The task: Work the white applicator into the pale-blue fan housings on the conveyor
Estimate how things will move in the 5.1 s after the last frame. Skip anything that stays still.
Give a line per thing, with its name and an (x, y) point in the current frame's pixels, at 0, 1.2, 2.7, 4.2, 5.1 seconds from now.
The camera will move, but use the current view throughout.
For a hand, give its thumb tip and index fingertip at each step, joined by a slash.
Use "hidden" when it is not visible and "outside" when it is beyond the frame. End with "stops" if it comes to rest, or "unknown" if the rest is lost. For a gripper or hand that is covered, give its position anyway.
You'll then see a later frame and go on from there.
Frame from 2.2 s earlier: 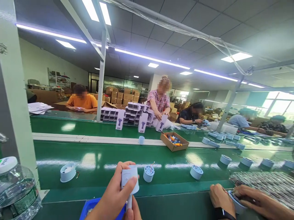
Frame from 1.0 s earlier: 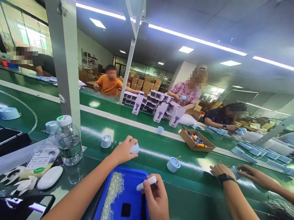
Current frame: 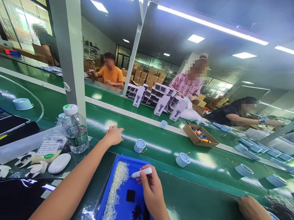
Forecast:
white pen-shaped applicator: (142, 173) (149, 187) (159, 167) hidden (147, 168)
pale-blue fan housing: hidden (131, 123) (148, 138) (155, 149) (136, 133)
left hand: (122, 138)/(124, 131) (133, 120)/(127, 117) (146, 132)/(144, 134) (157, 141)/(150, 145) (140, 130)/(133, 129)
right hand: (143, 172)/(140, 173) (146, 179)/(150, 188) (161, 171)/(160, 167) unknown

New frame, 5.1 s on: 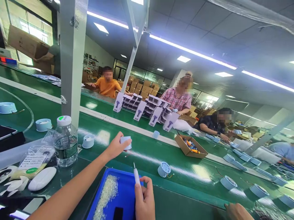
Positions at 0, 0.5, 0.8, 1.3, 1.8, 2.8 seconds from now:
white pen-shaped applicator: (137, 180) (133, 184) (132, 186) (140, 194) (138, 202) (136, 200)
pale-blue fan housing: (126, 143) (123, 150) (166, 159) stops
pale-blue fan housing: (88, 141) (88, 141) (88, 141) (97, 144) (103, 147) (89, 141)
left hand: (132, 140)/(126, 139) (126, 156)/(129, 149) (123, 140)/(124, 138) (113, 133)/(114, 132) (112, 134)/(111, 139) (124, 129)/(125, 130)
right hand: (138, 181)/(137, 181) (133, 183)/(132, 182) (132, 184)/(130, 184) (137, 186)/(139, 198) (136, 189)/(141, 205) (132, 189)/(135, 205)

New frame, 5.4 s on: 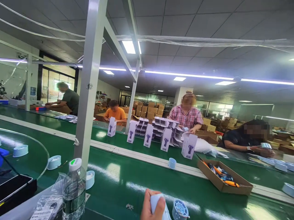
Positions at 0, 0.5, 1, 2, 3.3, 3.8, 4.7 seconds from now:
pale-blue fan housing: hidden (165, 208) (146, 191) (174, 217) stops
pale-blue fan housing: (89, 179) (89, 179) (89, 179) (89, 179) (134, 178) (130, 174) (149, 201)

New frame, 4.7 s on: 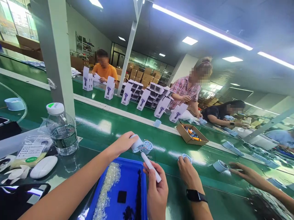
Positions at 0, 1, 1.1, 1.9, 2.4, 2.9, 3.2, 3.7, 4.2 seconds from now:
white pen-shaped applicator: (151, 167) (141, 166) (140, 166) (136, 175) (134, 174) (143, 185) (144, 185) (139, 188) (135, 187)
pale-blue fan housing: (136, 144) (151, 162) (147, 158) (128, 137) (122, 142) (151, 150) stops
pale-blue fan housing: (72, 124) (72, 124) (72, 124) (72, 124) (72, 124) (72, 124) (87, 130) (99, 134) (113, 137)
left hand: (140, 136)/(137, 141) (141, 138)/(134, 149) (144, 140)/(138, 148) (131, 142)/(128, 132) (124, 144)/(129, 142) (107, 132)/(103, 128) (104, 135)/(99, 132) (111, 133)/(108, 128) (120, 129)/(118, 131)

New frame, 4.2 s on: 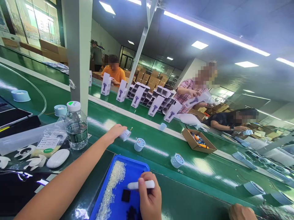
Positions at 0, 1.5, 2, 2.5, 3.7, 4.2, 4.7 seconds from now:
white pen-shaped applicator: (141, 185) (150, 169) (145, 168) (148, 163) (138, 174) (141, 182) (142, 188)
pale-blue fan housing: (125, 134) (154, 144) (158, 149) (150, 132) (139, 144) stops
left hand: (127, 128)/(125, 130) (150, 139)/(143, 143) (150, 139)/(143, 147) (145, 137)/(138, 131) (127, 133)/(126, 129) (110, 130)/(106, 124) (107, 131)/(102, 126)
right hand: (142, 178)/(140, 186) (148, 172)/(147, 165) (146, 172)/(141, 165) (149, 168)/(141, 164) (138, 173)/(136, 174) (138, 176)/(140, 186) (139, 177)/(145, 190)

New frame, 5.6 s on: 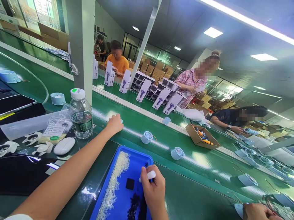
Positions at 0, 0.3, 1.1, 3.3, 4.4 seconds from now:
white pen-shaped applicator: (147, 177) (140, 176) (164, 162) (149, 157) (141, 166)
pale-blue fan housing: (112, 117) (120, 120) (152, 138) (148, 128) (139, 132)
left hand: (122, 124)/(120, 120) (126, 122)/(124, 121) (156, 132)/(149, 134) (150, 135)/(145, 126) (138, 129)/(138, 130)
right hand: (144, 169)/(147, 181) (137, 171)/(139, 179) (167, 164)/(164, 158) (150, 160)/(142, 159) (141, 166)/(140, 163)

